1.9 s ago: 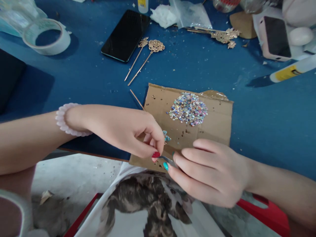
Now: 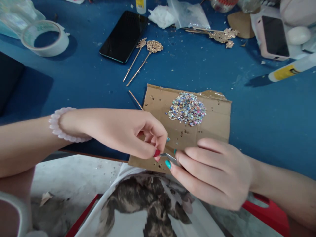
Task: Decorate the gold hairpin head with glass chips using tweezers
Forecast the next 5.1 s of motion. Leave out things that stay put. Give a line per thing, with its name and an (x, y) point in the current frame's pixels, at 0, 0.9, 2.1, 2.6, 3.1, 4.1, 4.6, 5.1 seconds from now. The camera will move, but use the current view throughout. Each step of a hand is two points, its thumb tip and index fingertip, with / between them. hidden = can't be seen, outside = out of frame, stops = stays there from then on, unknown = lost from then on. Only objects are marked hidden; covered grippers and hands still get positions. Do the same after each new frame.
metal tweezers: (173, 159) (173, 158) (172, 157) (172, 157) (171, 157) (239, 112) (223, 111) (224, 107)
gold hairpin decorated with glass chips: (167, 138) (167, 138) (167, 138) (167, 138) (167, 138) (159, 138) stops
left hand: (147, 152)/(147, 157) (145, 153)/(149, 156) (147, 152)/(149, 156) (147, 152)/(148, 156) (146, 153)/(149, 156) (153, 118)/(152, 123) (150, 119)/(151, 120) (149, 123)/(148, 124)
right hand: (180, 172)/(170, 168) (181, 170)/(170, 165) (179, 170)/(169, 165) (179, 172)/(169, 166) (180, 169)/(169, 165) (207, 115)/(197, 118) (200, 114)/(202, 118) (200, 110)/(203, 114)

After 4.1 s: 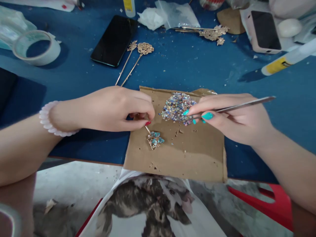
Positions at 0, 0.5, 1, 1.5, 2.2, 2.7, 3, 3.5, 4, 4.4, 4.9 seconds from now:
metal tweezers: (228, 109) (215, 108) (216, 104) (212, 108) (211, 106) (210, 104) (211, 104) (210, 106) stops
right hand: (198, 114)/(189, 117) (192, 113)/(195, 117) (192, 108)/(195, 113) (189, 112)/(192, 116) (190, 109)/(192, 114) (190, 108)/(190, 113) (189, 109)/(190, 113) (190, 111)/(190, 115) (189, 112)/(190, 115) (192, 110)/(191, 115) (191, 110)/(190, 114)

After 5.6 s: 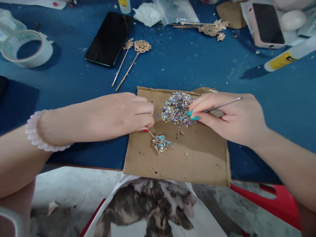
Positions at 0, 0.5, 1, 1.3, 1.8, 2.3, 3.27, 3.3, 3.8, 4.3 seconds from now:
gold hairpin decorated with glass chips: (160, 143) (163, 137) stops
left hand: (149, 124)/(142, 131) (148, 118)/(145, 120) (150, 119)/(147, 124) (149, 120)/(148, 127) (148, 115)/(148, 125) (147, 115)/(146, 124) (145, 113)/(146, 125) (145, 114)/(146, 125) (146, 115)/(148, 121) (147, 115)/(146, 122)
right hand: (191, 111)/(192, 116) (191, 113)/(190, 118) (189, 115)/(190, 119) (189, 114)/(189, 118) stops

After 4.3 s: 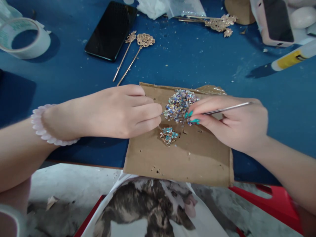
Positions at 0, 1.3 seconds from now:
metal tweezers: (215, 112) (212, 127)
right hand: (191, 112)/(191, 117) (186, 130)/(189, 135)

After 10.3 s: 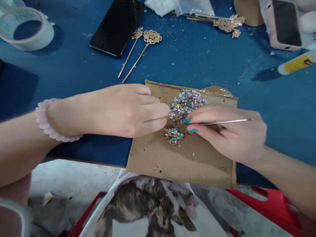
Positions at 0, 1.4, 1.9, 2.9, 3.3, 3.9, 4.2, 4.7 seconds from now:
metal tweezers: (214, 123) (223, 134) (221, 135) (220, 137) (219, 138) (219, 139) (219, 135) (231, 91)
gold hairpin decorated with glass chips: (174, 136) (173, 126) (173, 124) (173, 125) (173, 125) (173, 124) (172, 124) (174, 128)
left hand: (157, 115)/(156, 120) (150, 111)/(144, 123) (150, 111)/(145, 122) (149, 111)/(145, 126) (150, 111)/(146, 125) (149, 113)/(146, 123) (149, 113)/(143, 122) (155, 120)/(147, 124)
right hand: (186, 121)/(189, 127) (190, 131)/(193, 134) (188, 130)/(192, 134) (187, 133)/(191, 138) (186, 133)/(189, 138) (186, 132)/(191, 139) (189, 130)/(192, 137) (206, 94)/(204, 98)

